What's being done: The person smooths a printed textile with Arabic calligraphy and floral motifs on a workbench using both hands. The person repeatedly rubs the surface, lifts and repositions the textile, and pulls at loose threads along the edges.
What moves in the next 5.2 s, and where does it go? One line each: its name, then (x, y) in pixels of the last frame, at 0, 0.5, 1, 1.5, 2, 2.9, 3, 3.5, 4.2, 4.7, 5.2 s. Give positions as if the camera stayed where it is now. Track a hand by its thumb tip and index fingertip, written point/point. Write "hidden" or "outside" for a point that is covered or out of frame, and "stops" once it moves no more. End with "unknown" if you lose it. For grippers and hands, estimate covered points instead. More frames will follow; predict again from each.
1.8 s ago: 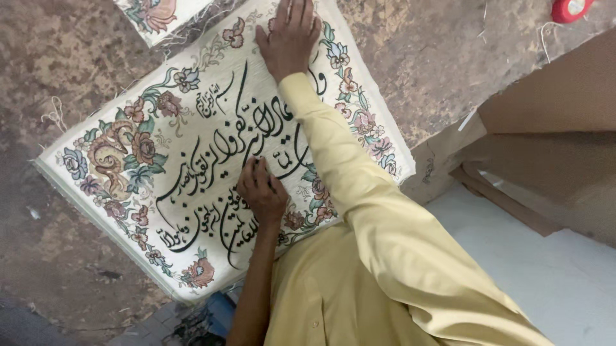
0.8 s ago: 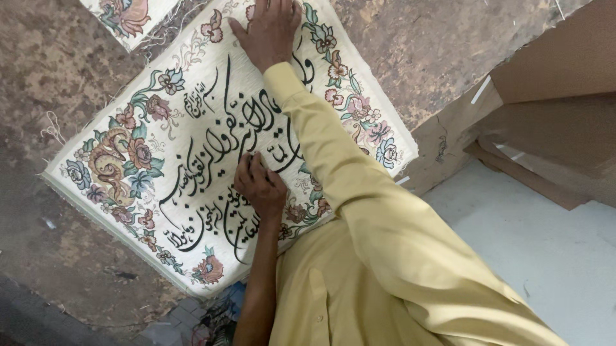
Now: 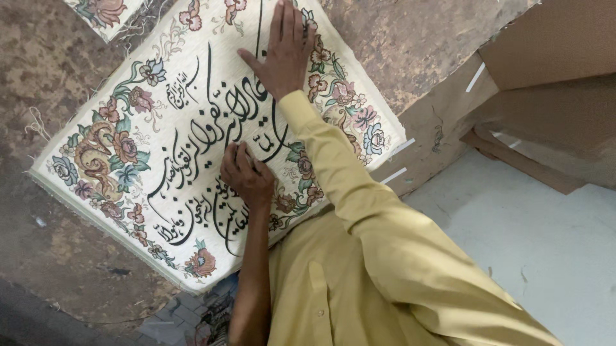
left hand: (254, 160)/(242, 143) (252, 160)/(239, 143) (251, 159)/(239, 143) (250, 159)/(237, 141) (248, 156)/(235, 139) (246, 155)/(232, 137) (246, 154)/(232, 137) (244, 154)/(231, 136) (243, 152)/(230, 136) (248, 152)/(229, 133) (268, 151)/(240, 134)
right hand: (232, 46)/outside (240, 57)/(277, 11) (250, 61)/(290, 16) (269, 88)/(307, 46) (281, 105)/(317, 66) (303, 131)/(337, 93) (305, 134)/(339, 96) (320, 158)/(355, 123) (326, 170)/(367, 138) (321, 166)/(343, 131) (306, 128)/(307, 75)

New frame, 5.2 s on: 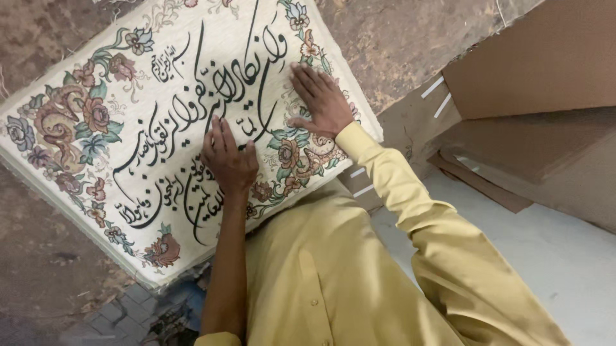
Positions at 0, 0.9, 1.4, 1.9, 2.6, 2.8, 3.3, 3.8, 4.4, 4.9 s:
floral calligraphy textile: (195, 110) (190, 121) (190, 120) (186, 123) (184, 110) (194, 115) (206, 129) (210, 127) (205, 122) (204, 122)
left hand: (250, 141)/(223, 121) (292, 134)/(258, 124) (294, 134)/(258, 126) (292, 131)/(256, 122) (276, 120)/(251, 113) (196, 78)/(179, 62) (180, 47)/(158, 30) (128, 89)/(100, 78) (78, 123)/(49, 116) (63, 130)/(40, 129)
right hand: (290, 122)/(295, 72) (266, 61)/(229, 21) (273, 73)/(233, 45) (258, 48)/(234, 13) (277, 87)/(259, 79) (198, 46)/(171, 18) (185, 53)/(168, 23) (198, 51)/(182, 24) (200, 48)/(188, 19) (201, 48)/(187, 18)

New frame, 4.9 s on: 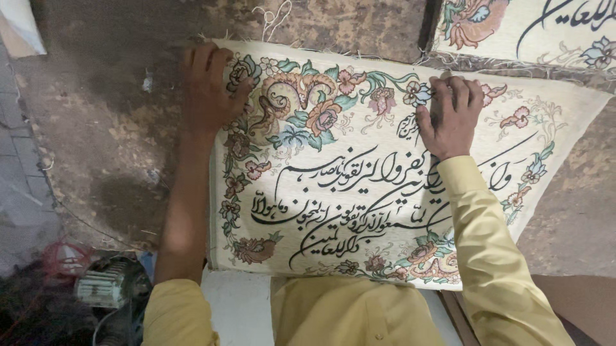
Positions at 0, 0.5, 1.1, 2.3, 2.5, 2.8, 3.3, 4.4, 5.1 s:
floral calligraphy textile: (375, 173) (370, 175) (359, 172) (360, 171) (360, 159) (360, 154) (363, 150) (369, 143) (367, 148)
left hand: (250, 78)/(228, 58) (302, 78)/(294, 66) (412, 99)/(417, 80) (383, 125)/(379, 98) (327, 208)/(304, 190) (317, 219)/(284, 207) (320, 213)/(287, 200) (311, 221)/(281, 212) (311, 228)/(279, 216)
right hand: (418, 109)/(434, 81) (416, 109)/(431, 83) (412, 108)/(431, 82) (475, 116)/(505, 94) (366, 234)/(352, 204) (363, 246)/(335, 213) (346, 126)/(350, 71) (351, 252)/(328, 233) (329, 112)/(328, 63)

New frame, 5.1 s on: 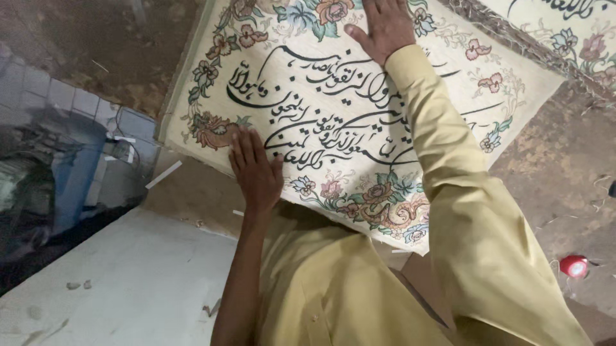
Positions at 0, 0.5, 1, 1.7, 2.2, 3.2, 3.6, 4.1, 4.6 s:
floral calligraphy textile: (358, 85) (355, 87) (357, 82) (349, 79) (347, 82) (344, 78) (342, 76) (348, 76) (349, 76)
left hand: (277, 153)/(249, 130) (241, 137)/(222, 118) (239, 137)/(223, 118) (226, 137)/(207, 118) (230, 140)/(208, 120) (223, 144)/(197, 128) (222, 142)/(191, 127) (227, 146)/(197, 133) (226, 145)/(195, 131)
right hand: (335, 39)/outside (297, 118)/(285, 72) unknown

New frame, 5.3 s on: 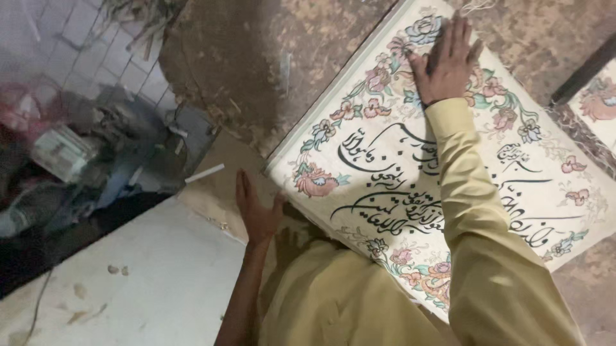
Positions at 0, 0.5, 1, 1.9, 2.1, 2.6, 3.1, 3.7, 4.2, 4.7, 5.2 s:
floral calligraphy textile: (443, 161) (453, 178) (433, 168) (421, 164) (420, 163) (431, 175) (443, 182) (449, 183) (444, 165) (413, 151) (410, 158)
thin metal needle: (236, 106) (236, 106) (236, 106) (236, 106) hidden hidden hidden hidden hidden (274, 64) (326, 73)
left hand: (287, 192)/(255, 169) (317, 180)/(319, 147) (344, 183)/(356, 151) (421, 163)/(422, 125) (418, 170)/(419, 130) (384, 208)/(390, 174) (332, 200)/(320, 161) (290, 188)/(280, 149) (288, 67)/(274, 62) (291, 48)/(286, 52) (313, 65)/(315, 62)
right hand: (409, 55)/(449, 16) (388, 218)/(428, 210) (414, 244)/(449, 251) (538, 174)/(581, 172) (534, 176)/(576, 174) (410, 234)/(445, 220) (434, 260)/(470, 255) (458, 281)/(493, 286) (436, 278)/(467, 282) (451, 295)/(455, 293) (438, 289)/(447, 285)

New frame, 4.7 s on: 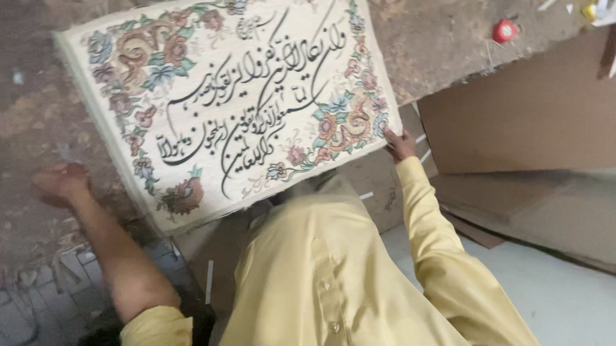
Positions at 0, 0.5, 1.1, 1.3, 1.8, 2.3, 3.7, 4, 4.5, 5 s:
thin metal needle: (60, 173) (91, 134) hidden hidden hidden hidden hidden hidden hidden hidden
left hand: (66, 152)/(65, 158) (87, 142)/(83, 138) (361, 131)/(368, 126) (359, 135)/(364, 127) (363, 129)/(365, 126) (363, 129)/(363, 128) (356, 128)/(354, 130) (356, 127)/(355, 128) (357, 129)/(355, 130) (353, 131)/(351, 132)
right hand: (381, 125)/(387, 121) (372, 134)/(377, 124) (365, 135)/(361, 118) (363, 139)/(358, 124) (361, 136)/(355, 122) (360, 131)/(355, 119) (360, 131)/(353, 119) (357, 133)/(354, 120) stops

